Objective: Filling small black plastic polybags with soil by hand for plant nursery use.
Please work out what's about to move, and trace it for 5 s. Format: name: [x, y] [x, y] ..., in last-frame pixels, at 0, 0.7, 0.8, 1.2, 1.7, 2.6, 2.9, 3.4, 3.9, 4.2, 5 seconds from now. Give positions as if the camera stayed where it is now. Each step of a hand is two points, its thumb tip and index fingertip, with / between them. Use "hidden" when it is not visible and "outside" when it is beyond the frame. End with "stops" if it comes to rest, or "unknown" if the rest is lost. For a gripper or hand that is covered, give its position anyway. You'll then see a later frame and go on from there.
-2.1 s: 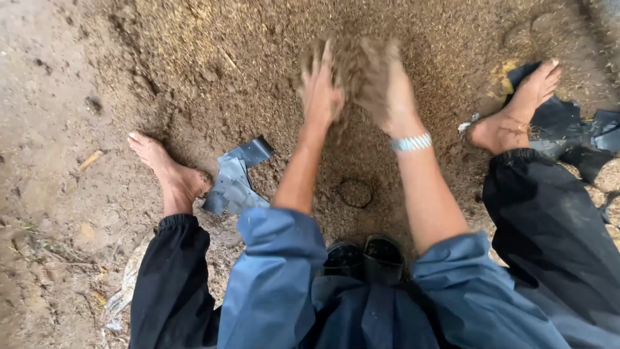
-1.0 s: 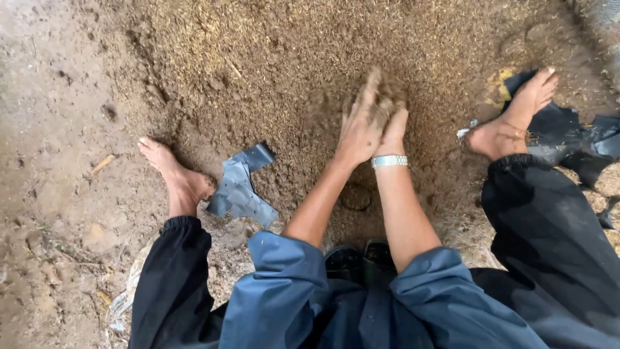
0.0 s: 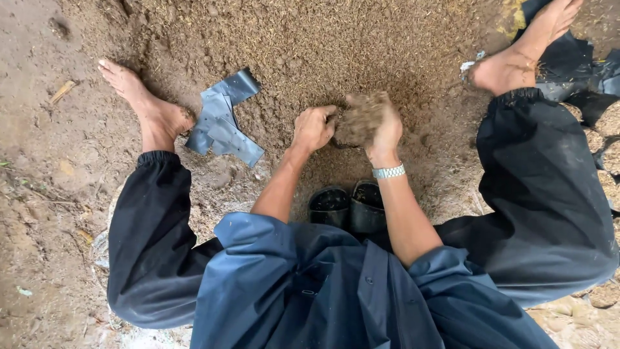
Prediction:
left hand: [332, 121]/[337, 114] [325, 133]/[328, 124] [331, 141]/[331, 134] [322, 137]/[323, 124] [350, 150]/[329, 119] [352, 150]/[337, 112] [355, 154]/[334, 115] [356, 151]/[335, 110] [370, 139]/[367, 123] [324, 108]/[321, 95] [344, 167]/[327, 121]
right hand: [383, 89]/[363, 94] [363, 135]/[369, 133] [356, 124]/[368, 127] [374, 109]/[378, 107] [398, 106]/[360, 128] [405, 82]/[384, 79] [350, 107]/[346, 100] [346, 126]/[353, 120] [387, 115]/[395, 112] [376, 127]/[383, 127] [375, 119]/[340, 113]

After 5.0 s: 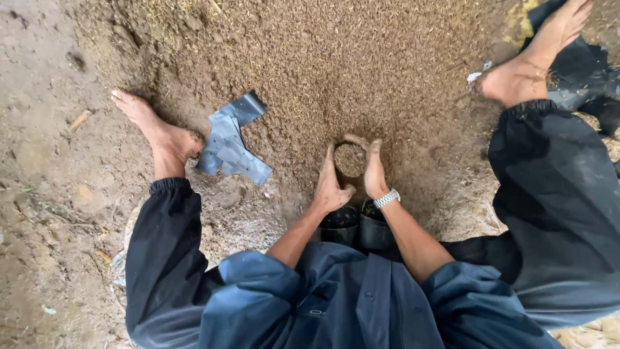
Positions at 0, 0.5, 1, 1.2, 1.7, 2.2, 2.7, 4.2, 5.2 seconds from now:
left hand: [351, 185]/[332, 140] [352, 173]/[336, 138] [353, 173]/[336, 136] [363, 178]/[337, 136] [340, 160]/[331, 174] [294, 139]/[293, 129] [364, 108]/[339, 77] [356, 138]/[350, 137] [356, 168]/[328, 128]
right hand: [381, 139]/[345, 132] [376, 133]/[358, 132] [376, 142]/[338, 137] [374, 138]/[345, 133] [354, 165]/[364, 161] [379, 109]/[378, 111] [366, 58]/[364, 69] [389, 125]/[388, 122] [340, 145]/[351, 147]

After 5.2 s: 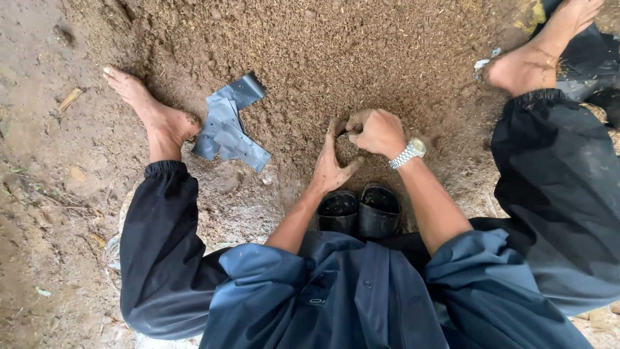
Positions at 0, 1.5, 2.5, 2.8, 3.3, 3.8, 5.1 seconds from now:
left hand: [362, 158]/[335, 115] [371, 161]/[347, 114] [351, 136]/[340, 109] [373, 151]/[369, 122] [354, 118]/[337, 88] [396, 123]/[384, 81] [349, 164]/[343, 128]
right hand: [346, 134]/[358, 136] [354, 133]/[351, 121] [380, 114]/[385, 114] [369, 117]/[379, 118] [385, 117]/[390, 114] [392, 120]/[396, 115] [383, 137]/[383, 133]

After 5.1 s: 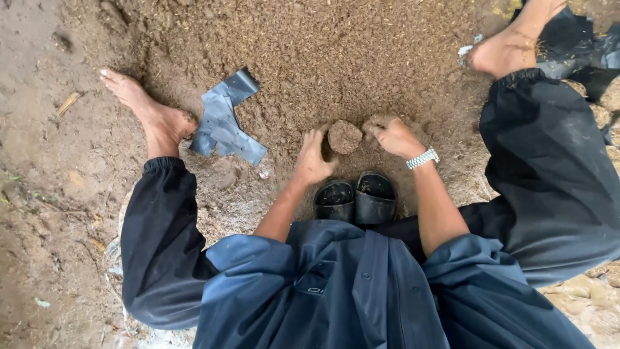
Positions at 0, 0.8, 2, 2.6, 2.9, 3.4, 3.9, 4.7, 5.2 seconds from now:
black polybag with soil: [344, 138] [594, 95] [614, 229] hidden hidden hidden hidden hidden hidden
small black plastic polybag: [234, 140] [234, 140] [234, 140] [234, 140] [234, 140] [237, 117] [257, 115] [332, 101] [346, 115]
left hand: [337, 160]/[330, 126] [555, 154]/[604, 61] [403, 127]/[407, 105] [357, 89]/[354, 85] [268, 101]/[264, 98] [249, 127]/[238, 128] [240, 104]/[235, 105] [322, 78]/[332, 104] [335, 80]/[345, 98]
right hand: [368, 132]/[369, 128] [524, 125]/outside [612, 209]/outside [386, 122]/[381, 120] [343, 153]/[342, 150] [314, 115]/[313, 108] [318, 117]/[317, 109] [333, 109]/[331, 117] [355, 86]/[348, 100]

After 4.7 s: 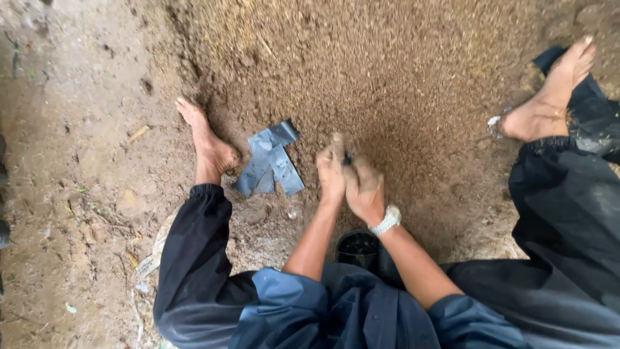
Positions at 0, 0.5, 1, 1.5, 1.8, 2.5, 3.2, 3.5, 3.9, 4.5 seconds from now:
small black plastic polybag: [347, 158] [354, 175] [350, 177] [343, 172] [345, 168] [358, 174] [318, 153] [345, 159] [358, 174] [353, 185]
left hand: [340, 139]/[347, 161] [352, 141]/[359, 156] [349, 168]/[347, 168] [339, 165]/[328, 174] [329, 170]/[331, 164] [353, 172]/[350, 165] [320, 152]/[307, 154] [346, 157]/[345, 153] [358, 167]/[355, 166] [340, 176]/[350, 161]
right hand: [347, 164]/[345, 171] [368, 148]/[361, 158] [363, 155]/[372, 150] [361, 165]/[364, 162] [368, 156]/[369, 152] [361, 172]/[362, 155] [383, 158]/[365, 179] [406, 136]/[384, 143] [407, 140]/[391, 148] [397, 150]/[376, 159]

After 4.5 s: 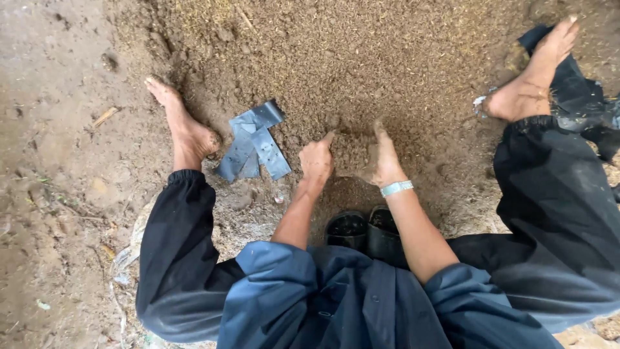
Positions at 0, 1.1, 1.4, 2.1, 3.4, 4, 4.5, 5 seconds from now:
small black plastic polybag: [343, 161] [334, 146] [374, 156] [372, 169] [361, 161] [375, 151] [375, 151] [376, 165]
left hand: [328, 152]/[338, 137] [331, 150]/[337, 140] [364, 154]/[369, 146] [358, 159]/[362, 155] [354, 161]/[357, 152] [337, 20]/[318, 17] [396, 49]/[390, 24] [364, 159]/[370, 146]
right hand: [387, 124]/[365, 133] [408, 134]/[372, 140] [410, 106]/[388, 103] [427, 117]/[400, 120] [366, 170]/[363, 165] outside [416, 57]/[405, 52] [417, 140]/[404, 135]

